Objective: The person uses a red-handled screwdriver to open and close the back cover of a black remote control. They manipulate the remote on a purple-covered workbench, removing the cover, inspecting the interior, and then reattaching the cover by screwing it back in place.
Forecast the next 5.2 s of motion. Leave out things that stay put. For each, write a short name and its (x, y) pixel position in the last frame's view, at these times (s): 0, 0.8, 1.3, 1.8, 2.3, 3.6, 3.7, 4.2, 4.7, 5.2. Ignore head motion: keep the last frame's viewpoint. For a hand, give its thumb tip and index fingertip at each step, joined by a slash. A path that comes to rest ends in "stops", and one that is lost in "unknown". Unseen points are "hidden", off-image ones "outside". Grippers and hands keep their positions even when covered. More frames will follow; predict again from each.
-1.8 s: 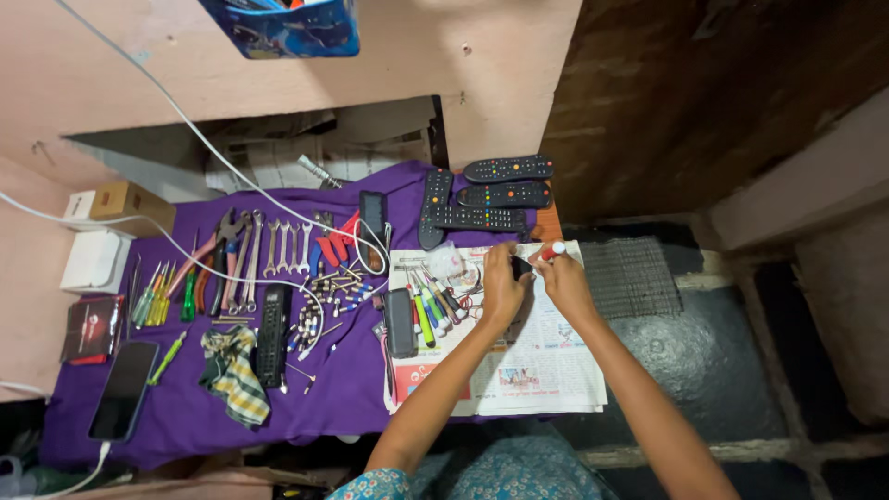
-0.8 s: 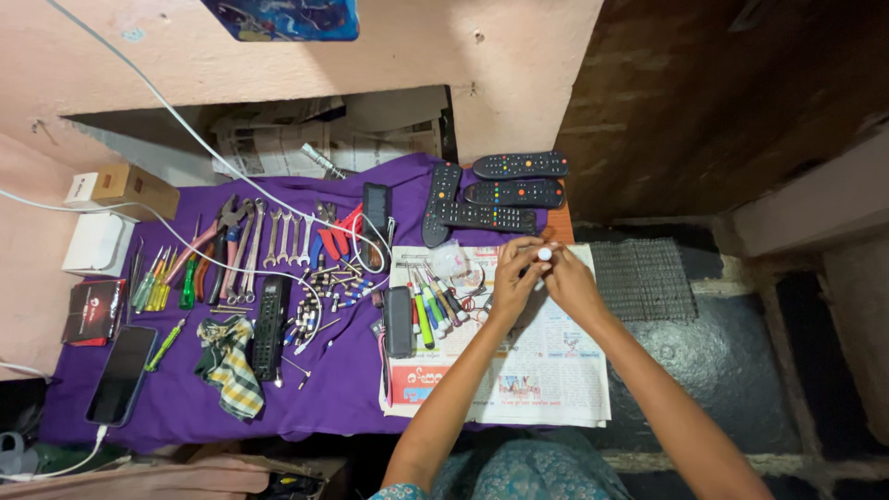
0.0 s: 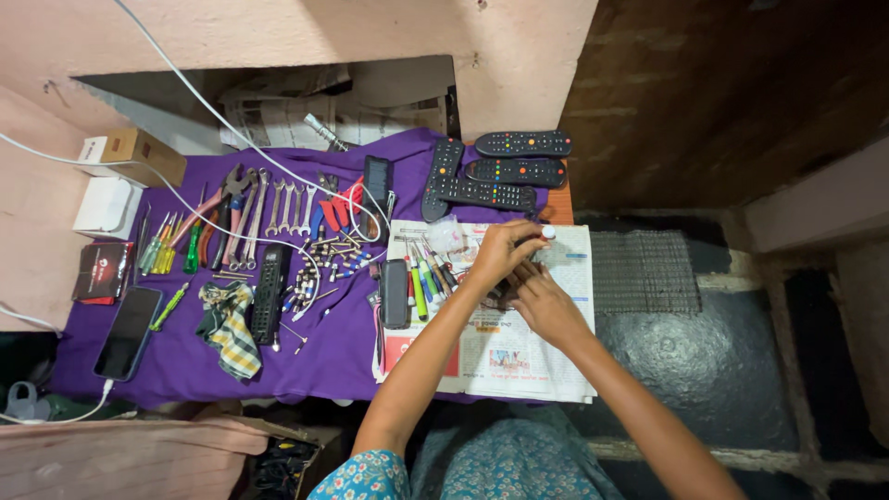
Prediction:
red-handled screwdriver with white cap: (542, 239) (549, 243) (540, 248) (532, 245) (536, 246) (577, 249) (577, 249) (571, 250) (563, 238) (566, 232)
small black handset: (508, 289) hidden hidden (498, 256) (507, 257) (526, 256) (525, 258) (520, 257) (521, 250) (523, 246)
left hand: (544, 244)/(542, 232) (556, 247)/(550, 234) (539, 259)/(527, 231) (513, 265)/(489, 242) (513, 267)/(499, 253) (535, 271)/(520, 239) (535, 272)/(519, 240) (531, 272)/(516, 239) (531, 267)/(516, 235) (532, 265)/(517, 234)
right hand: (512, 304)/(517, 285) (567, 265)/(571, 256) (544, 248)/(544, 241) (527, 245)/(530, 235) (520, 251)/(523, 242) (565, 245)/(561, 243) (565, 245)/(560, 244) (557, 247)/(555, 245) (550, 238)/(552, 238) (550, 234)/(551, 233)

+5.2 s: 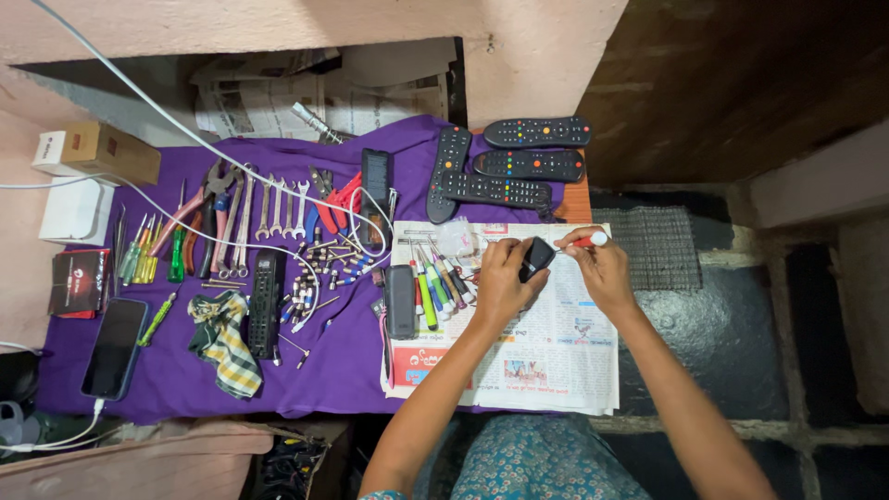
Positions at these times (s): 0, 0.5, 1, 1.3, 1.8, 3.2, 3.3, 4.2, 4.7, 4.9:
red-handled screwdriver with white cap: (583, 242) (569, 239) (578, 245) (560, 241) (569, 245) (563, 242) (563, 241) (574, 241) stops
right hand: (567, 244)/(567, 242) (555, 248)/(557, 236) (568, 249)/(564, 244) (559, 249)/(553, 222) (559, 246)/(575, 229) (565, 237)/(571, 230) (566, 237)/(570, 230) (562, 246)/(589, 235) (556, 249)/(582, 235) (561, 242)/(581, 234)

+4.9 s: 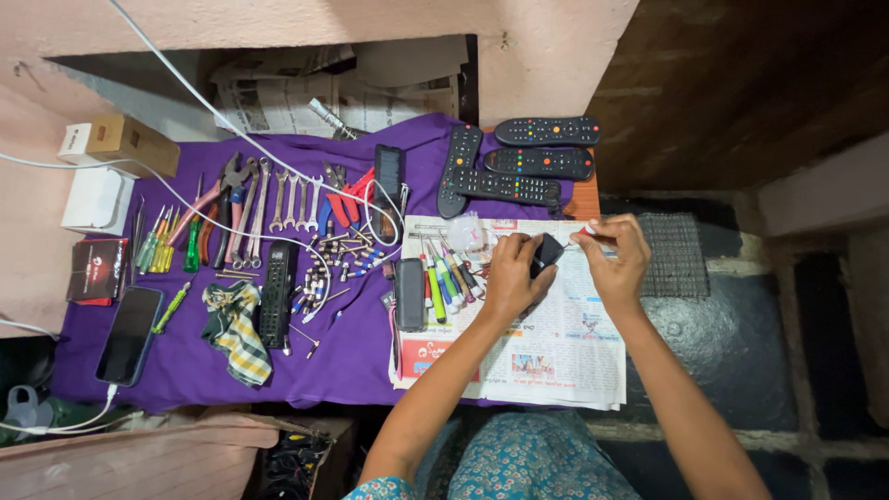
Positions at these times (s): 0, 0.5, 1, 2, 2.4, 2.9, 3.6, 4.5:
right hand: (572, 237)/(593, 229) (571, 237)/(596, 229) (571, 239)/(595, 229) (573, 232)/(585, 225) (567, 236)/(585, 228) (566, 238)/(584, 228) (568, 232)/(579, 224) (576, 230)/(574, 214)

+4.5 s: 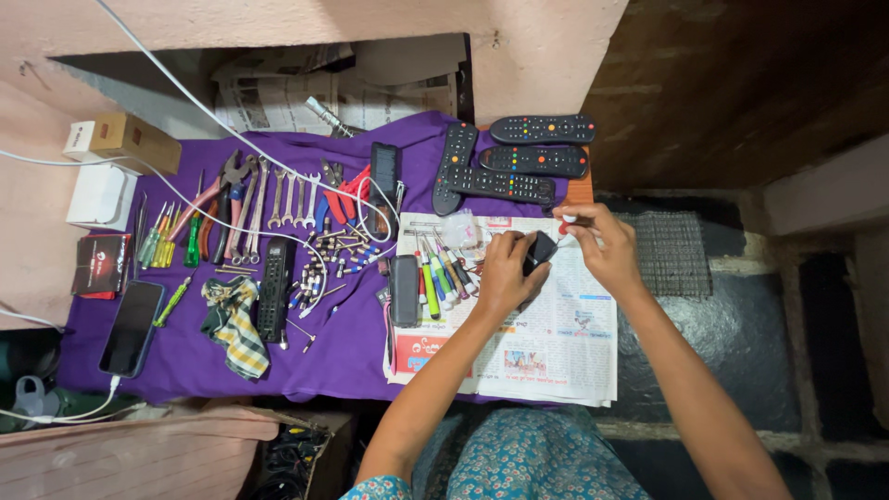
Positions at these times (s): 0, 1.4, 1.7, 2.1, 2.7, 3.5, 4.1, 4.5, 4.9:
red-handled screwdriver with white cap: (565, 228) (567, 229) (570, 226) (597, 227) (605, 264) (602, 265) (564, 269) (554, 273) (543, 268)
small black handset: (539, 250) (536, 250) (537, 250) (533, 251) (536, 267) (518, 279) (471, 331) (470, 350) (507, 344)
left hand: (548, 267)/(533, 235) (546, 267)/(531, 235) (546, 266)/(532, 235) (541, 268)/(527, 237) (533, 273)/(542, 252) (517, 292)/(514, 268) (464, 327)/(449, 316) (466, 347)/(452, 333) (504, 345)/(495, 325)
right hand: (568, 224)/(565, 209) (563, 227)/(564, 211) (574, 225)/(576, 203) (601, 230)/(616, 206) (609, 262)/(628, 243) (606, 262)/(617, 241) (548, 278)/(556, 271) (539, 285)/(551, 277) (540, 275)/(546, 264)

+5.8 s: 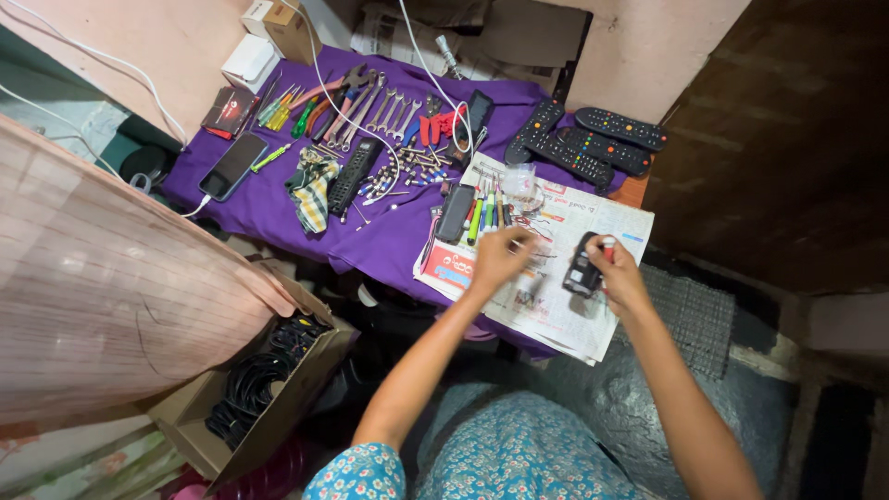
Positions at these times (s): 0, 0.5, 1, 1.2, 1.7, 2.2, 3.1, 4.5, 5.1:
red-handled screwdriver with white cap: (608, 251) (620, 248) (628, 258) (624, 255) (610, 248) (634, 221) (631, 121) (611, 258) (556, 233)
small black handset: (585, 265) (594, 261) (601, 272) (600, 267) (596, 264) (621, 244) (607, 156) (596, 276) (540, 249)
grey phone cover: (456, 212) (449, 204) (417, 191) (399, 201) stops
folded newspaper: (539, 257) (539, 257) (539, 257) (539, 257) (531, 253) (549, 244) (557, 208) (527, 262) (529, 257)
bunch of small colourful screwdrivers: (489, 211) (489, 211) (489, 211) (489, 211) (478, 210) (450, 200) (428, 208) stops
small clear plastic bag: (518, 182) (518, 182) (518, 182) (518, 182) (508, 179) (488, 168) (480, 178) hidden hidden
thin red and black wires: (535, 229) (535, 229) (535, 229) (535, 229) (523, 235) (489, 211) (463, 201) hidden hidden
slim pink-handled tool: (428, 240) (405, 233) (375, 223) stops
left hand: (537, 245)/(533, 234) (452, 223)/(446, 224) (433, 210)/(425, 200) (486, 217)/(470, 197) (527, 227)/(532, 206) (482, 211)/(483, 191) (458, 233)/(474, 213) (447, 286)/(474, 272) (487, 250)/(488, 242)
right hand: (589, 250)/(590, 250) (598, 241)/(600, 242) (607, 252)/(608, 252) (603, 251)/(606, 250) (591, 246)/(596, 242) (612, 224)/(614, 217) (601, 127)/(606, 121) (593, 258)/(600, 254) (539, 235)/(543, 235)

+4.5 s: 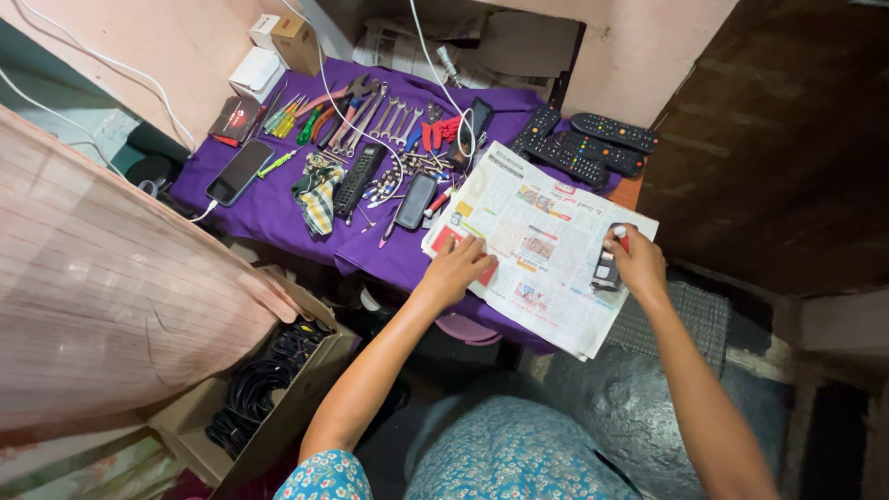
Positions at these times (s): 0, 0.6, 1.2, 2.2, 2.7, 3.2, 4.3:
red-handled screwdriver with white cap: (624, 242) (567, 221) (594, 225) (613, 201) (572, 189) (561, 185) (566, 183)
small black handset: (610, 260) (552, 238) (548, 228) (526, 219) (528, 226) stops
left hand: (465, 273)/(491, 258) (503, 237)/(504, 230) (559, 259)/(533, 210) (536, 240)/(513, 215) (529, 243)/(520, 217) stops
right hand: (606, 242)/(612, 238) (551, 224)/(555, 224) (571, 227)/(574, 232) (627, 180)/(615, 183) (570, 187)/(575, 181) (559, 183)/(562, 177) (565, 179)/(568, 176)

